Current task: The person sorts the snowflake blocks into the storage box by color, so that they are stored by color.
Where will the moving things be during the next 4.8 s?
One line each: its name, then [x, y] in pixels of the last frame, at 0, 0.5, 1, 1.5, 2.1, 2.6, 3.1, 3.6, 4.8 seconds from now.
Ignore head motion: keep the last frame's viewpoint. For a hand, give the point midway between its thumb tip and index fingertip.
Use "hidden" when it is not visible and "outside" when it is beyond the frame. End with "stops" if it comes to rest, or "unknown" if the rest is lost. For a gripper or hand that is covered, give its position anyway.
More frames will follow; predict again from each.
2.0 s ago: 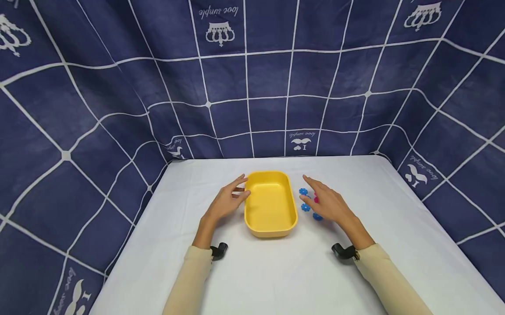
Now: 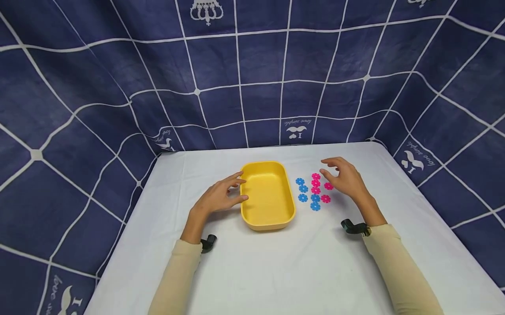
blue snowflake block: [300, 181] [300, 181] [300, 181] [298, 182] [289, 170] [285, 160] [279, 158] [258, 161] [251, 175]
right hand: [321, 167] [308, 176] [299, 183] [299, 183] [291, 172] [286, 161] [280, 160] [259, 162] [250, 177]

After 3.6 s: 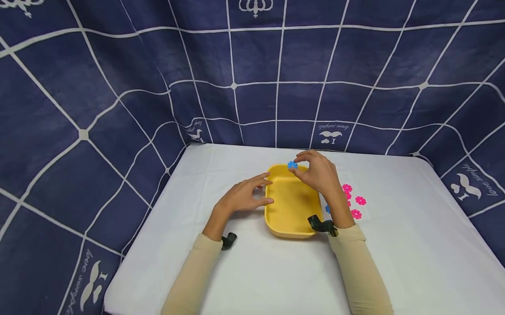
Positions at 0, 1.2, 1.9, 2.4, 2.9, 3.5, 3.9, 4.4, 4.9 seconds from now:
blue snowflake block: [292, 165] [281, 178] [278, 183] stops
right hand: [292, 166] [280, 179] [275, 183] [276, 185] [275, 184] [278, 178] [280, 170] [306, 161] [330, 160]

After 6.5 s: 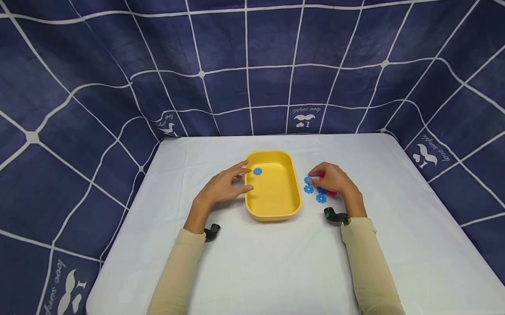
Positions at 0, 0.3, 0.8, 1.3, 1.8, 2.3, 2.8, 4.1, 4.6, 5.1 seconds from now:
blue snowflake block: [309, 180] [309, 180] [308, 179] [307, 178] [308, 174] [311, 167] [316, 164] [305, 157] [290, 156] [273, 155]
right hand: [309, 179] [308, 181] [308, 181] [307, 180] [309, 176] [312, 170] [316, 166] [306, 160] [290, 158] [273, 158]

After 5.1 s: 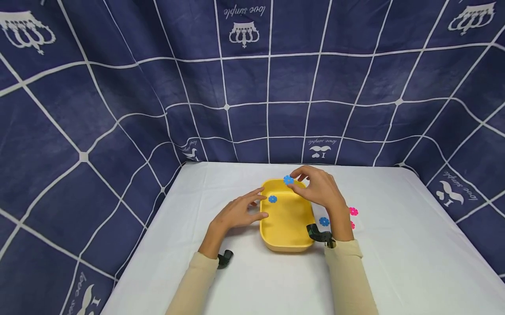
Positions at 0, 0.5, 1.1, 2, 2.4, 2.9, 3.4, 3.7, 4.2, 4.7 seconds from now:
blue snowflake block: [289, 180] [280, 181] [275, 186] [272, 196] [270, 201] [270, 207] stops
right hand: [288, 183] [279, 183] [274, 189] [272, 199] [271, 205] [269, 210] [270, 210] [269, 209] [270, 208] [270, 201]

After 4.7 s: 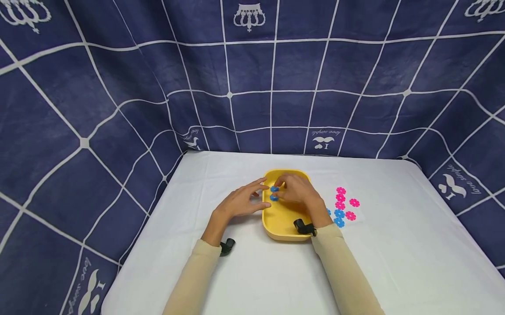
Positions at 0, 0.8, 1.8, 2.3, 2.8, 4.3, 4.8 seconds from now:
right hand: [272, 192] [275, 179] [279, 173] [288, 174] [298, 173] [345, 173] [339, 179]

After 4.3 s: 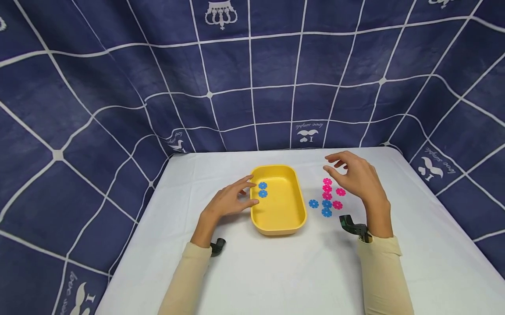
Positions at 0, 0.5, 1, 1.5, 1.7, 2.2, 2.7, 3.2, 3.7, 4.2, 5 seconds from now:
blue snowflake block: [313, 204] [313, 204] [313, 204] [313, 204] [313, 204] [314, 201] [313, 199] [311, 199] [311, 199] [312, 194] [318, 184]
right hand: [326, 165] [321, 171] [316, 179] [312, 191] [312, 195] [312, 203] [312, 203] [311, 202] [310, 202] [312, 197] [318, 187]

